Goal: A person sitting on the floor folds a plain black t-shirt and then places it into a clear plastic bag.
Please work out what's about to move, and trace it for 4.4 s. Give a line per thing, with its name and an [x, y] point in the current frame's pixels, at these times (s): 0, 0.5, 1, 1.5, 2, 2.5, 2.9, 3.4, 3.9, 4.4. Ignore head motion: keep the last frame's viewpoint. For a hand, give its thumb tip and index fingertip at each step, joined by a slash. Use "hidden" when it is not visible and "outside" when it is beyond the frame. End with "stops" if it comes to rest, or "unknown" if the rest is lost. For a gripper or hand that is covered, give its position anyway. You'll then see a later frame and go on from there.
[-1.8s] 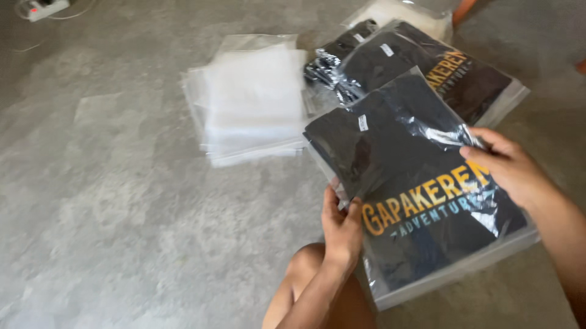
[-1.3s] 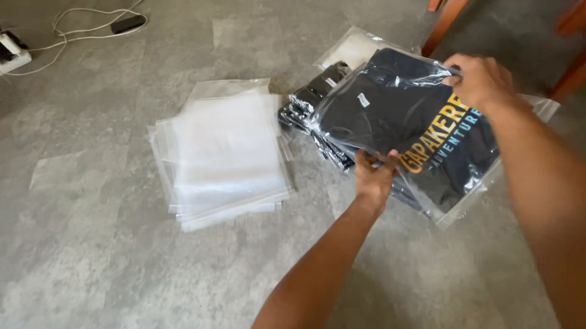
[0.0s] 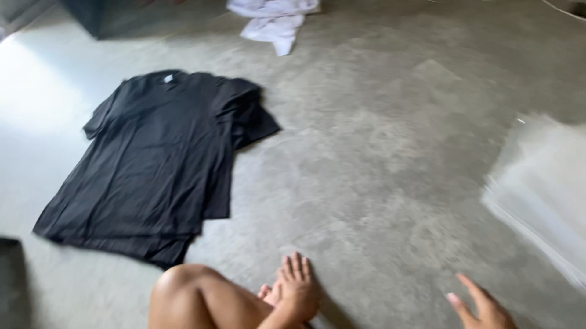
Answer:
plain black t-shirt: [142, 155] [142, 155] [142, 155] [146, 164] [145, 159] [153, 164] [155, 188] [250, 234] [325, 283] [353, 249]
left hand: [318, 301]/[306, 260] [289, 241]/[285, 234] [193, 223]/[180, 207] [188, 219]/[187, 220] [187, 228]/[189, 224] [180, 233]/[186, 224] [165, 252]/[162, 240] [149, 308]/[172, 300] [108, 293]/[141, 279] [251, 181]/[254, 181]
right hand: [453, 295]/[462, 275] [410, 294]/[415, 258] [301, 230]/[301, 206] [206, 185]/[189, 179] [203, 178]/[194, 178] [212, 166]/[209, 169] [218, 189]/[219, 186] [362, 207]/[357, 201] outside/[394, 316] [426, 220]/[433, 205]

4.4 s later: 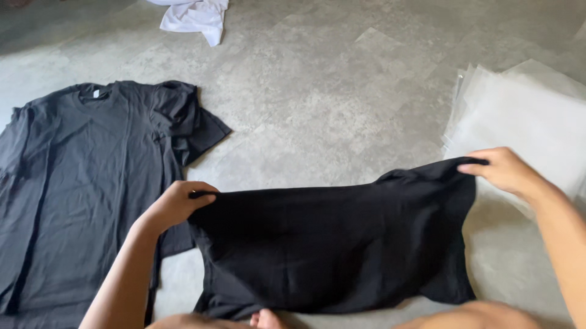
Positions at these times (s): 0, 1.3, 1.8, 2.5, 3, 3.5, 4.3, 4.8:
plain black t-shirt: [339, 242] [317, 153] [316, 163] [318, 167] [320, 167] [320, 171] stops
left hand: [214, 197]/[218, 195] [238, 219]/[216, 210] [247, 225]/[223, 214] [256, 239]/[232, 223] [256, 240]/[231, 224] [252, 242]/[228, 227] [384, 291]/[395, 267] [412, 278]/[399, 267]
right hand: [406, 199]/[410, 182] [411, 208]/[416, 204] [416, 209]/[410, 209] [434, 223]/[442, 219] [407, 238]/[418, 246] [420, 258]/[437, 261] [397, 229]/[411, 209] [402, 225]/[409, 204]

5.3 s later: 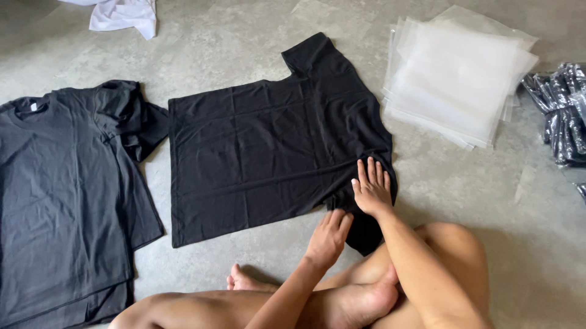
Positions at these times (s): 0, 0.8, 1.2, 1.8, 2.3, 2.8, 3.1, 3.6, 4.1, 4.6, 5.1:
plain black t-shirt: [279, 148] [282, 157] [284, 155] [288, 152] [285, 147] [286, 145] [286, 145] [287, 144] [281, 157] stops
left hand: [347, 226]/[352, 219] [297, 210]/[292, 178] [291, 207]/[286, 177] [218, 132]/[205, 115] [217, 123]/[201, 103] [231, 214]/[215, 188] [225, 237]/[209, 208] [196, 231]/[200, 224] [187, 243]/[191, 237] [162, 215]/[171, 211] [180, 225]/[165, 223]
right hand: [354, 180]/[360, 162] [325, 102]/[324, 91] [292, 71]/[297, 58] [343, 119]/[349, 101] [339, 112]/[342, 92] [349, 179]/[357, 153] [359, 213]/[364, 193] [395, 207]/[392, 200] [407, 204]/[399, 202] [383, 130]/[380, 130] [393, 173]/[405, 172]

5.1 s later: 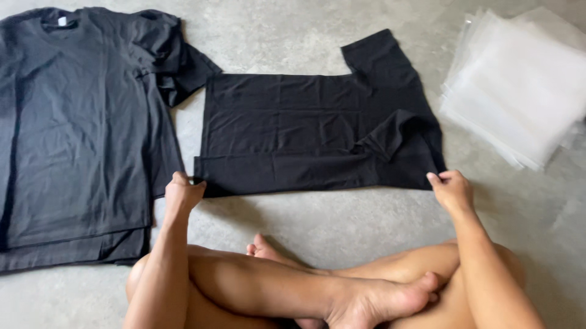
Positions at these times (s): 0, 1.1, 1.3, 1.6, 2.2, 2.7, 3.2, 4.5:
left hand: [201, 184]/[186, 179] [202, 170]/[192, 161] [201, 158]/[187, 157] [195, 149]/[191, 141] [211, 157]/[196, 144] [242, 174]/[224, 151] [277, 184]/[269, 155] [307, 172]/[302, 168]
right hand: [430, 175]/[441, 176] [440, 177]/[447, 173] [419, 156]/[435, 147] [423, 159]/[432, 155] [352, 152]/[347, 147] [300, 149]/[305, 149] [315, 185]/[316, 161] [421, 152]/[425, 127]

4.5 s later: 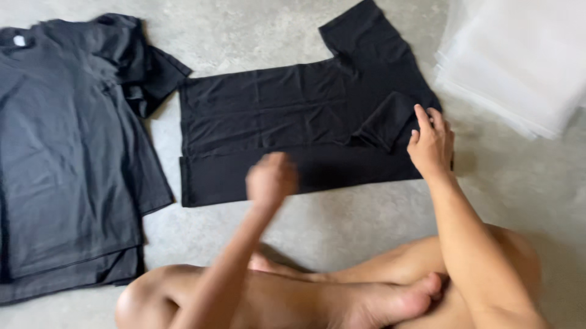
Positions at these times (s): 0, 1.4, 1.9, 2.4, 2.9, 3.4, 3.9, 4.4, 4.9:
plain black t-shirt: [311, 128] [318, 128] [324, 131] [315, 134] [306, 136] stops
left hand: [293, 170]/[287, 166] [375, 163]/[371, 134] [364, 169]/[358, 135] [363, 170]/[354, 137] [210, 185]/[201, 163] [217, 182]/[203, 160] [226, 173]/[206, 172] [214, 87]/[206, 63] [208, 104]/[203, 96]
right hand: [416, 134]/[418, 106] [397, 146]/[405, 126] [357, 150]/[361, 126] [403, 145]/[411, 123] [403, 143]/[410, 123] [400, 147]/[409, 126] [404, 139]/[406, 122] [355, 39]/[338, 14] [371, 37]/[380, 29]

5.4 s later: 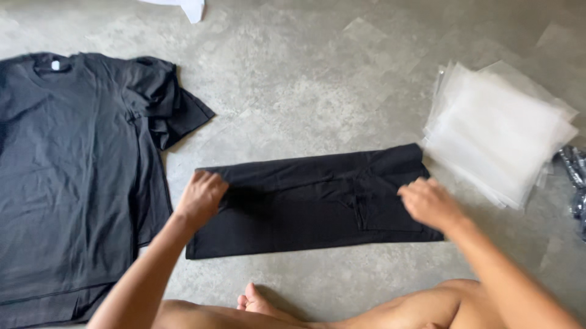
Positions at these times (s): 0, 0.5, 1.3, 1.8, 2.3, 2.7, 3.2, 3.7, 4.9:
plain black t-shirt: [316, 201] [311, 204] [315, 207] [321, 201] [319, 202] [322, 202] [325, 200] [328, 199] [322, 202]
left hand: [220, 191]/[225, 188] [204, 196]/[208, 191] [199, 172]/[190, 178] [198, 169]/[189, 172] [236, 201]/[233, 188] [284, 189]/[276, 166] [353, 185]/[355, 163] [279, 175]/[281, 154] [371, 231]/[372, 221]
right hand: [405, 196]/[403, 192] [403, 207]/[399, 201] [409, 169]/[418, 172] [410, 166]/[420, 162] [360, 205]/[366, 183] [383, 196]/[391, 178] [351, 188]/[350, 168] [379, 175]/[381, 158] [419, 225]/[420, 227]

